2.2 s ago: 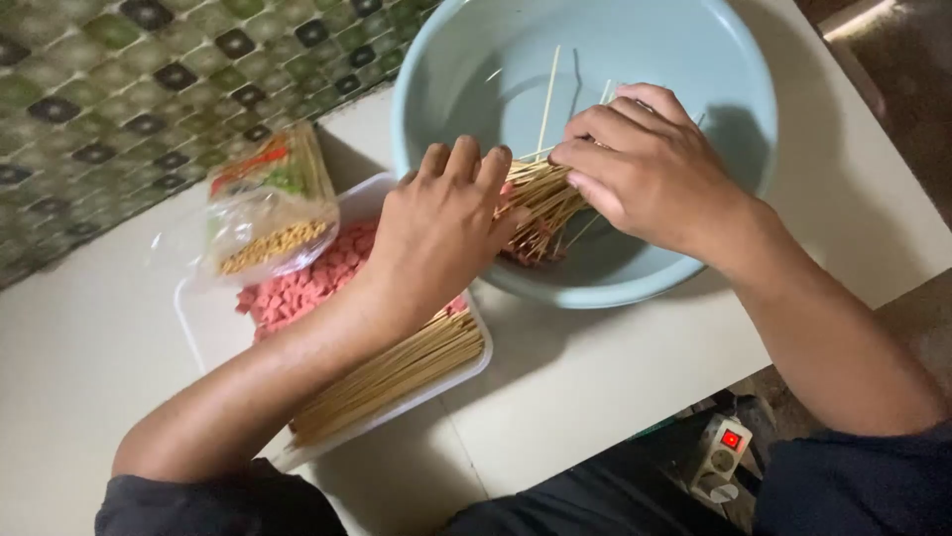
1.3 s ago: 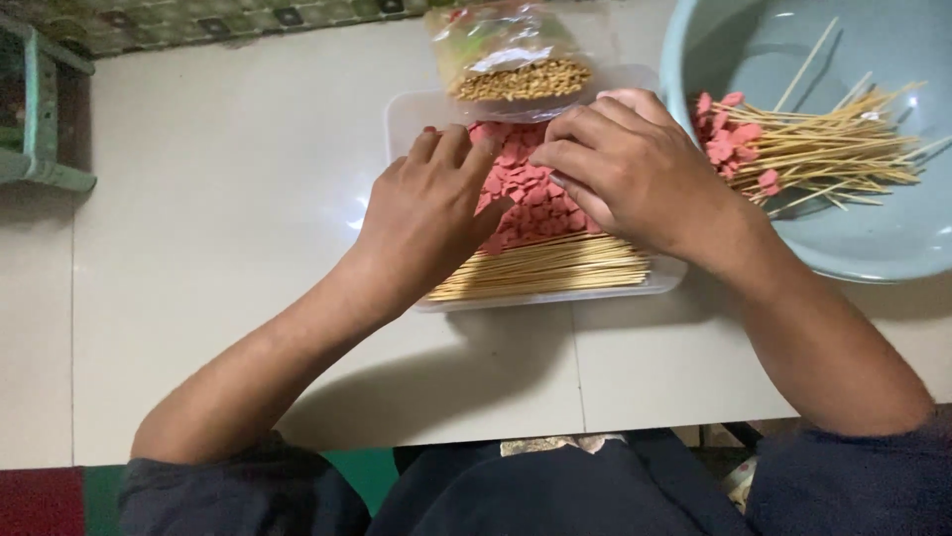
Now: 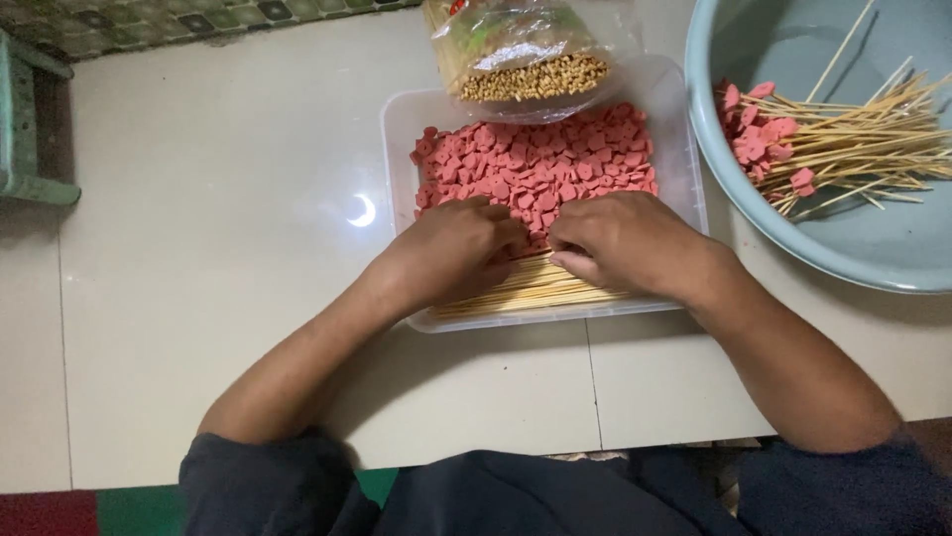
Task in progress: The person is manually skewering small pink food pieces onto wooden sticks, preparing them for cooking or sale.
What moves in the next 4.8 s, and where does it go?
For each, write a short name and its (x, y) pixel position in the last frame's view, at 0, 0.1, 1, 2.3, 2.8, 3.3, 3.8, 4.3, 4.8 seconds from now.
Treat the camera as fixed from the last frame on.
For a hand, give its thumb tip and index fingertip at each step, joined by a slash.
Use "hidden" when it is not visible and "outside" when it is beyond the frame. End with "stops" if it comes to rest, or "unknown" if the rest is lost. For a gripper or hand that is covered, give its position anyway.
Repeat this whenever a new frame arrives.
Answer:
thin wooden skewer: hidden hidden (623, 211) (619, 198) (620, 193) (623, 191) (622, 190) (621, 190) (603, 185)
left hand: (507, 267)/(509, 259) (510, 266)/(510, 260) (509, 205)/(509, 198) (474, 207)/(486, 194) (501, 183)/(498, 167) (498, 185)/(497, 168) (500, 186)/(502, 171) (500, 186)/(502, 173) (476, 195)/(481, 186)
right hand: (560, 260)/(562, 250) (561, 260)/(563, 250) (567, 210)/(558, 203) (571, 195)/(549, 179) (583, 191)/(554, 173) (584, 191)/(553, 171) (583, 191)/(554, 170) (582, 190)/(550, 177) (580, 188)/(559, 174)

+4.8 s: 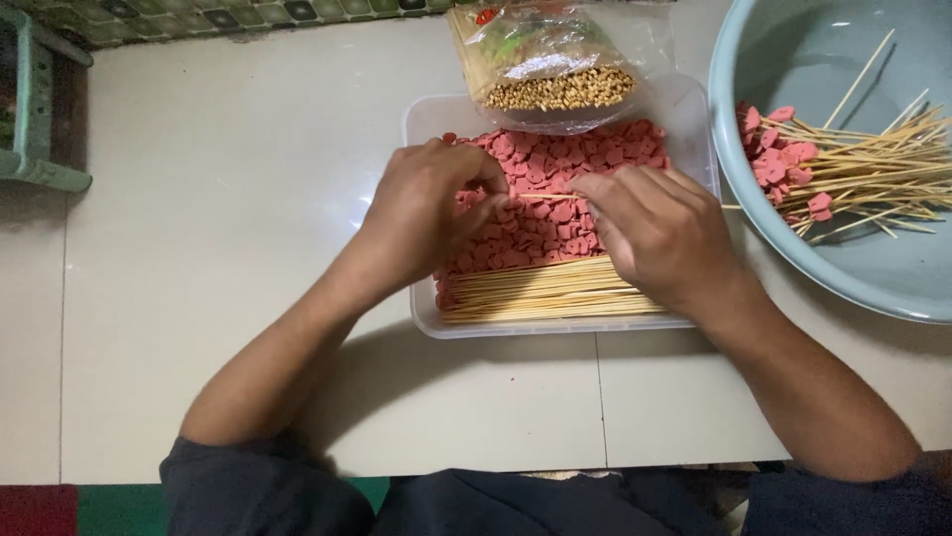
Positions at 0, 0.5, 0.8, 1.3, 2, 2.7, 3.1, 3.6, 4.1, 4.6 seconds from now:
thin wooden skewer: (622, 201) (615, 169) (587, 170) (596, 170) (581, 157) (568, 155) stops
thin wooden skewer: hidden hidden hidden hidden hidden hidden hidden (635, 219) (655, 221) (651, 224)
left hand: (494, 204)/(501, 195) (460, 196)/(470, 179) (465, 185)/(473, 158) (479, 193)/(488, 185) (475, 197)/(486, 182) (513, 280)/(515, 270) (516, 276)/(510, 266) (521, 224)/(519, 214) (497, 226)/(510, 212) (494, 229)/(506, 219)
right hand: (599, 203)/(578, 188) (604, 196)/(589, 180) (607, 206)/(578, 183) (597, 206)/(579, 185) (602, 212)/(593, 168) (566, 276)/(569, 268) (577, 276)/(571, 264) (583, 220)/(577, 212) (579, 228)/(587, 229) (579, 235)/(588, 231)

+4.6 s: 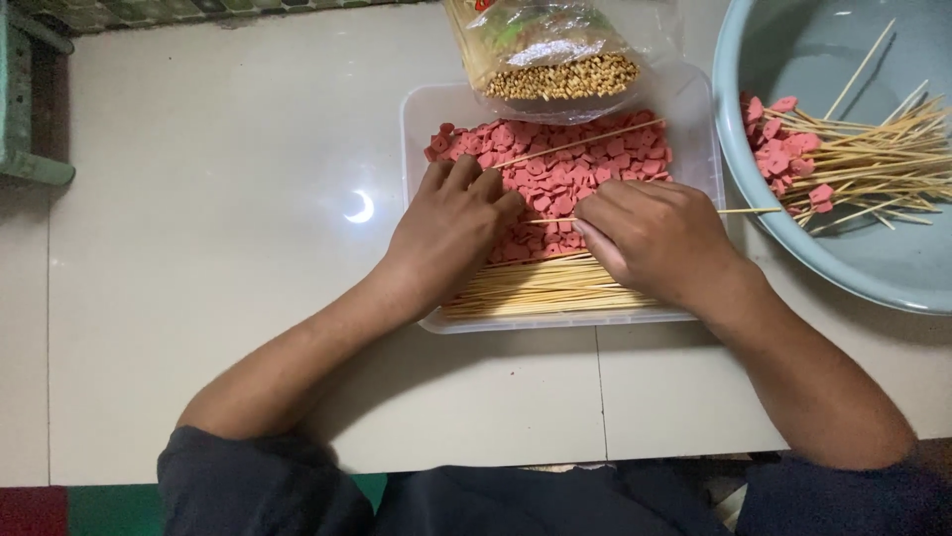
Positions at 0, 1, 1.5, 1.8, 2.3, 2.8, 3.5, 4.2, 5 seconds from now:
thin wooden skewer: (654, 216) (654, 213) (655, 208) (659, 199) (661, 199) (661, 199) (685, 196) (666, 198) (619, 176)
small pink food slice: hidden hidden hidden (533, 179) (534, 173) (534, 174) (556, 160) (540, 173) (498, 163)
left hand: (495, 222)/(506, 212) (500, 223)/(503, 213) (503, 224)/(504, 211) (535, 193)/(539, 169) (537, 184)/(538, 156) (529, 176)/(538, 149) (525, 195)/(545, 142) (514, 182)/(534, 161) (483, 168)/(484, 161)
right hand: (582, 228)/(591, 223) (581, 221)/(591, 218) (584, 207)/(588, 204) (600, 193)/(594, 184) (605, 191)/(597, 183) (604, 189)/(596, 181) (612, 180)/(607, 175) (603, 185)/(600, 181) (610, 181)/(609, 177)

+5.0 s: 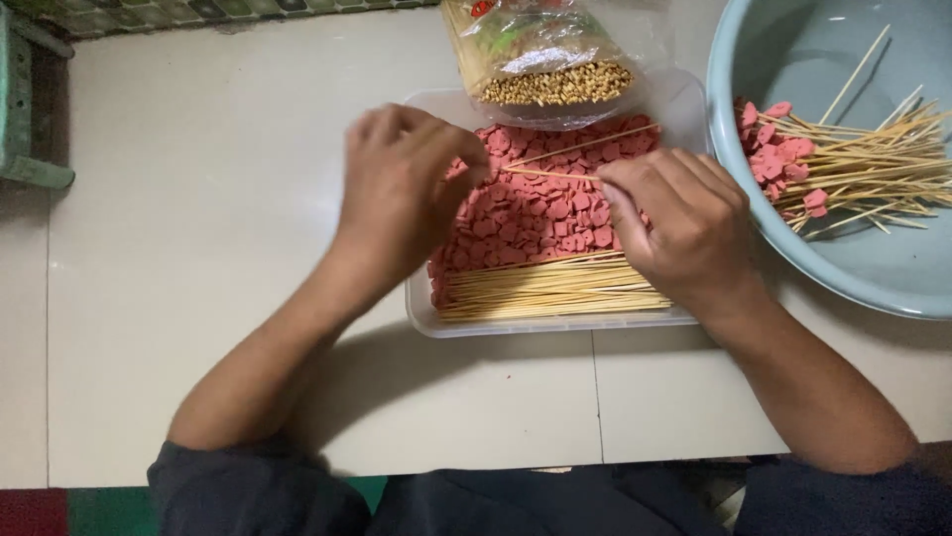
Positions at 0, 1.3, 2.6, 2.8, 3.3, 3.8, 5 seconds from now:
thin wooden skewer: (613, 180) (576, 175) stops
left hand: (477, 172)/(478, 165) (509, 245)/(499, 239) (520, 228)/(522, 183) (500, 237)/(502, 222) (493, 238)/(501, 229) (513, 209)/(515, 208) (527, 198)/(532, 187)
right hand: (604, 185)/(602, 181) (553, 267)/(559, 250) (600, 206)/(572, 203) (613, 198)/(582, 189) (606, 197)/(578, 191) (605, 196)/(586, 192) (614, 198)/(582, 194)

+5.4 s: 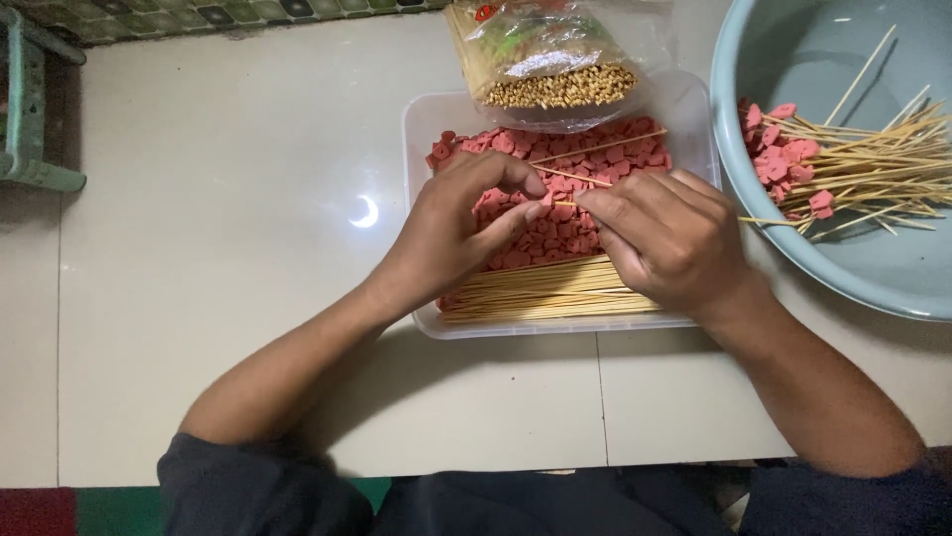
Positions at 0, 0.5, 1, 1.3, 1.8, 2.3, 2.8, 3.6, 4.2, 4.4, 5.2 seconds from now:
thin wooden skewer: (669, 213) (665, 214) (613, 188) (604, 176) (591, 178) stops
small pink food slice: (546, 199) (537, 206) (483, 185) hidden hidden hidden hidden hidden hidden hidden hidden
left hand: (542, 210)/(537, 197) (533, 210)/(525, 209) (481, 183)/(471, 186) (481, 171)/(468, 173) (458, 167)/(455, 181) (470, 173)/(478, 155) (519, 258)/(501, 240) (519, 259)/(517, 248) (533, 238)/(527, 227) (505, 246)/(503, 226) (485, 234)/(491, 220)
right hand: (609, 207)/(581, 197) (607, 208)/(579, 202) (629, 192)/(615, 199) (598, 207)/(590, 180) (590, 229)/(583, 180) (592, 226)/(595, 173) (576, 272)/(571, 266) (561, 276)/(569, 258) (567, 237)/(555, 225) (585, 224)/(573, 218) (584, 221)/(574, 214)

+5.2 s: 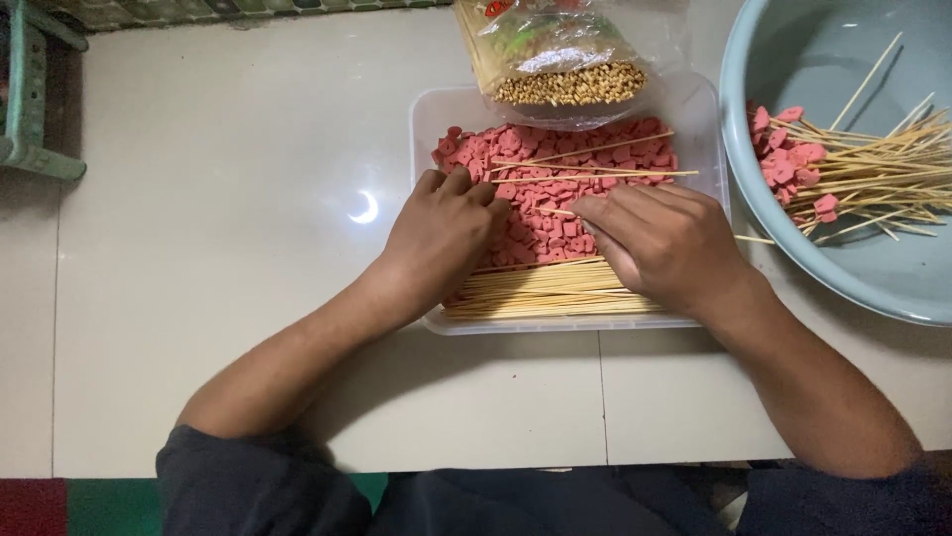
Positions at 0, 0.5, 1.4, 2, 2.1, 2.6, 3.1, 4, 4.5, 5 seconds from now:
thin wooden skewer: (656, 226) (655, 226) (656, 227) (655, 220) (655, 219) (653, 221) (655, 222) (655, 223) (618, 191) (600, 177)
small pink food slice: hidden hidden hidden (520, 157) (520, 157) (531, 185) (535, 189) (545, 204) (503, 190) hidden
left hand: (489, 231)/(495, 217) (474, 241)/(493, 228) (472, 234)/(491, 216) (518, 169)/(525, 137) (516, 170)/(523, 138) (534, 195)/(542, 161) (535, 200)/(538, 159) (540, 207)/(554, 170) (474, 193)/(510, 161) (466, 178)/(487, 160)
right hand: (590, 218)/(580, 212) (588, 220)/(580, 212) (590, 221)/(578, 212) (605, 203)/(587, 192) (602, 204)/(584, 195) (599, 212)/(578, 201) (602, 214)/(579, 202) (600, 216)/(579, 205) (612, 200)/(609, 194) (603, 211)/(599, 187)

